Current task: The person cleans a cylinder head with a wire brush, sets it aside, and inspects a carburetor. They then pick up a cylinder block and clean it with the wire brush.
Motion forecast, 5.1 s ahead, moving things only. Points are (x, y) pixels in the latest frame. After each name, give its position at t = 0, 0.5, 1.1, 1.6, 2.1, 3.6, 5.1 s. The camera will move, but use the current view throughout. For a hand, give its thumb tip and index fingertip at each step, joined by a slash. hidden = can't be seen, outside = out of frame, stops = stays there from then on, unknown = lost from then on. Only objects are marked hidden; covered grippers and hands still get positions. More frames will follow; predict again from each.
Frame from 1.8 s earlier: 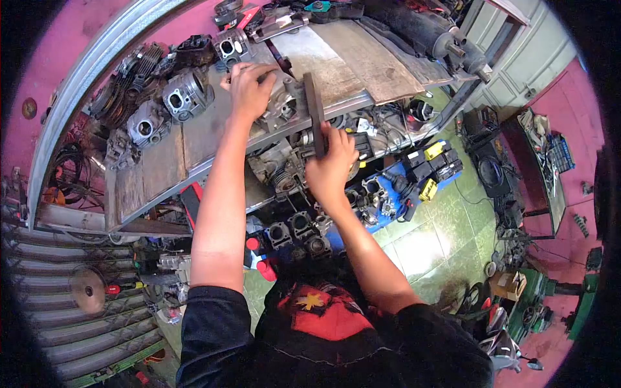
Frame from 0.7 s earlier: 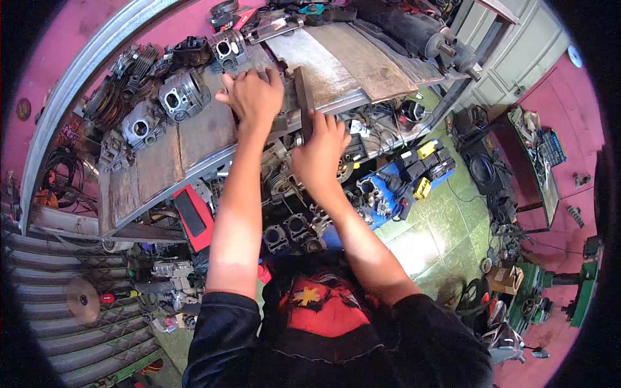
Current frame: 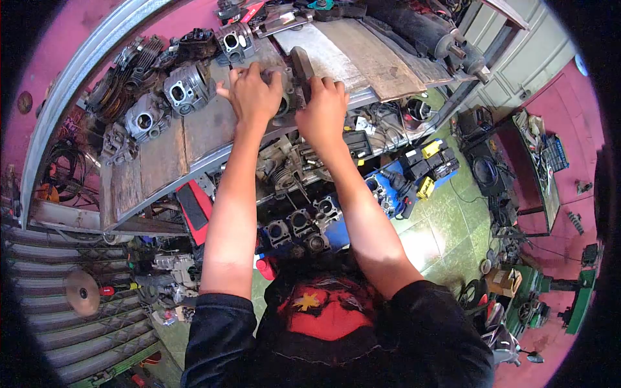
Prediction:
wooden-handled wire brush: (307, 83) (312, 92) (311, 109) (312, 112) (312, 117) (319, 121) (307, 87)
left hand: (277, 73)/(259, 71) (274, 72)/(259, 70) (273, 73)/(258, 71) (276, 74)/(256, 71) (274, 73)/(255, 73) (284, 66)/(273, 71) (266, 69)/(265, 69)
right hand: (306, 113)/(312, 89) (315, 122)/(319, 94) (312, 149)/(318, 116) (313, 155)/(314, 123) (314, 162)/(314, 129) (315, 168)/(325, 132) (305, 125)/(311, 92)

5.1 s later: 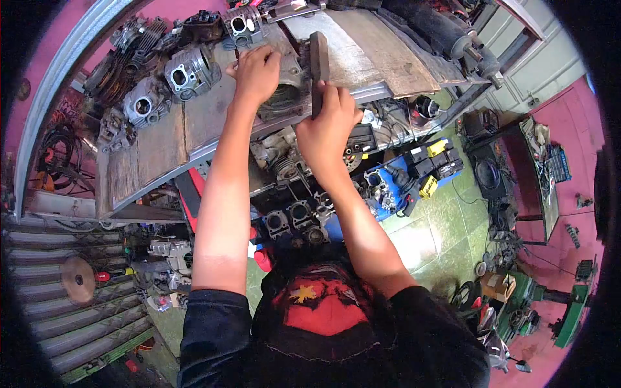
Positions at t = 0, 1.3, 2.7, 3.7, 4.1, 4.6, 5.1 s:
wooden-handled wire brush: (319, 78) (317, 89) (367, 118) (320, 96) (323, 86) stops
grey cylinder head with pink gasket face: (282, 85) (279, 84) (285, 88) (291, 84) stops
left hand: (275, 55)/(274, 56) (256, 46)/(264, 53) (287, 61)/(284, 57) (299, 52)/(278, 60) stops
right hand: (315, 117)/(324, 83) (340, 138)/(323, 103) (371, 169)/(377, 133) (322, 137)/(333, 103) (324, 125)/(333, 92) stops

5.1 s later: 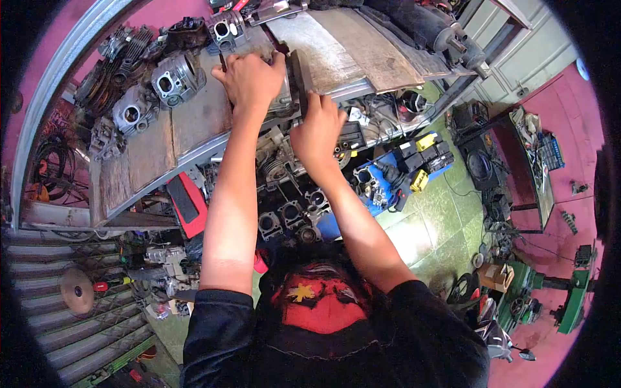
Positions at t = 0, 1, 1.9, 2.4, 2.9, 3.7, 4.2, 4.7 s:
wooden-handled wire brush: (303, 87) (322, 122) (308, 116) (313, 117) (344, 68) stops
grey cylinder head with pink gasket face: (277, 85) (273, 88) (277, 89) (275, 89) (269, 87) (261, 88) (262, 94) (260, 84)
left hand: (278, 53)/(258, 64) (288, 81)/(266, 59) (280, 56)/(262, 52) (278, 55)/(261, 56) (271, 80)/(262, 62) (273, 127)/(226, 80) (268, 125)/(224, 90) (272, 111)/(227, 74)
right hand: (308, 121)/(311, 91) (330, 172)/(334, 136) (295, 166)/(313, 130) (312, 169)/(322, 130) (348, 87)/(351, 69) (291, 119)/(286, 86) (295, 120)/(292, 86) (286, 109)/(297, 75)

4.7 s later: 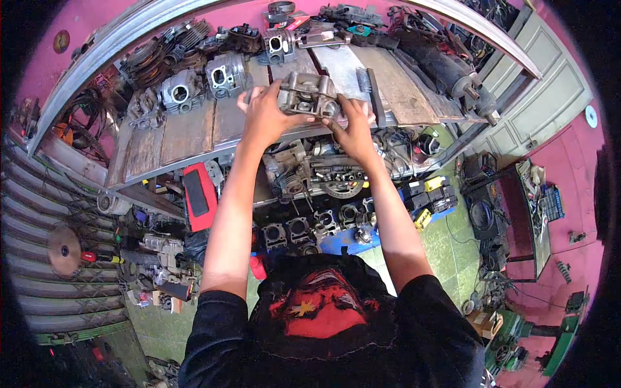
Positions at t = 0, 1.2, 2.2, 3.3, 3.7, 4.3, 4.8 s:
wooden-handled wire brush: (376, 99) (376, 99) (371, 90) (318, 81) (321, 81) (321, 78) (378, 125)
left hand: (312, 121)/(281, 82) (301, 118)/(274, 105) (318, 131)/(288, 82) stops
right hand: (324, 122)/(338, 96) (305, 92)/(317, 67) (378, 132)/(380, 103) (337, 122)/(327, 89) (338, 122)/(331, 91) (345, 126)/(334, 91) (379, 176)/(388, 143)

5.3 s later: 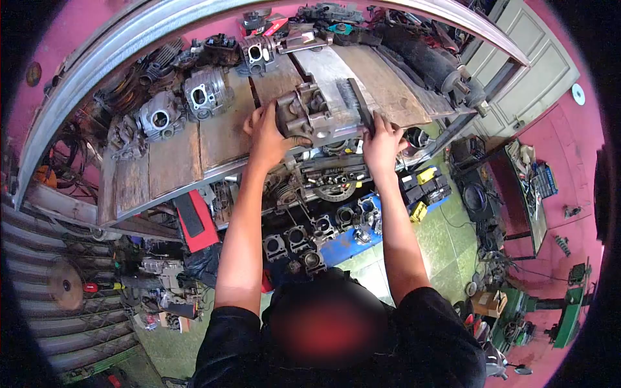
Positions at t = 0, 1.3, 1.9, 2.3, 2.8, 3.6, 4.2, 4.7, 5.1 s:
wooden-handled wire brush: (364, 110) (368, 111) (368, 111) (368, 111) (362, 107) (280, 103) (282, 121) (309, 122) (295, 91)
grey cylinder head with pink gasket face: (304, 113) (274, 124) (275, 116) (291, 114) (290, 113) (284, 113) (287, 114) stops
left hand: (310, 143)/(278, 100) (274, 154)/(251, 120) (277, 141)/(252, 116) (293, 142)/(250, 107) (301, 143)/(257, 104) stops
right hand: (367, 131)/(376, 113) (291, 151)/(286, 121) (293, 131)/(287, 106) (342, 120)/(355, 91) (371, 141)/(371, 111) (316, 130)/(295, 101) (324, 154)/(302, 130) (350, 159)/(328, 129) (328, 120)/(314, 96)

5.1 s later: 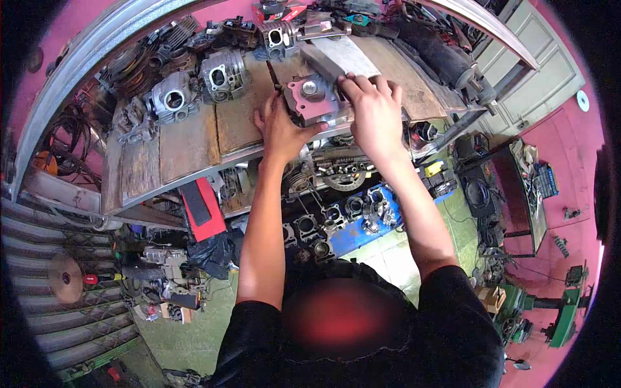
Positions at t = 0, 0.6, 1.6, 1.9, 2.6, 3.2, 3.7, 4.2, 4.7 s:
wooden-handled wire brush: (335, 75) (342, 99) (392, 103) (389, 97) stops
grey cylinder head with pink gasket face: (316, 101) (318, 100) (317, 99) (315, 98) (315, 99) (312, 94) (309, 84) (297, 75) (297, 76)
left hand: (329, 129)/(285, 90) (328, 133)/(288, 91) (326, 131)/(289, 91) (325, 130)/(287, 92) (317, 134)/(293, 115) (302, 87)/(283, 98) (295, 55)/(275, 80) (292, 67)/(267, 69) (299, 104)/(273, 60)
right hand: (361, 106)/(348, 82) (367, 134)/(353, 109) (399, 134)/(399, 104) (393, 118)/(399, 93) (334, 128)/(339, 108) (330, 90)/(338, 87) (307, 100)/(322, 58) (295, 88)/(301, 50) (309, 94)/(303, 55)

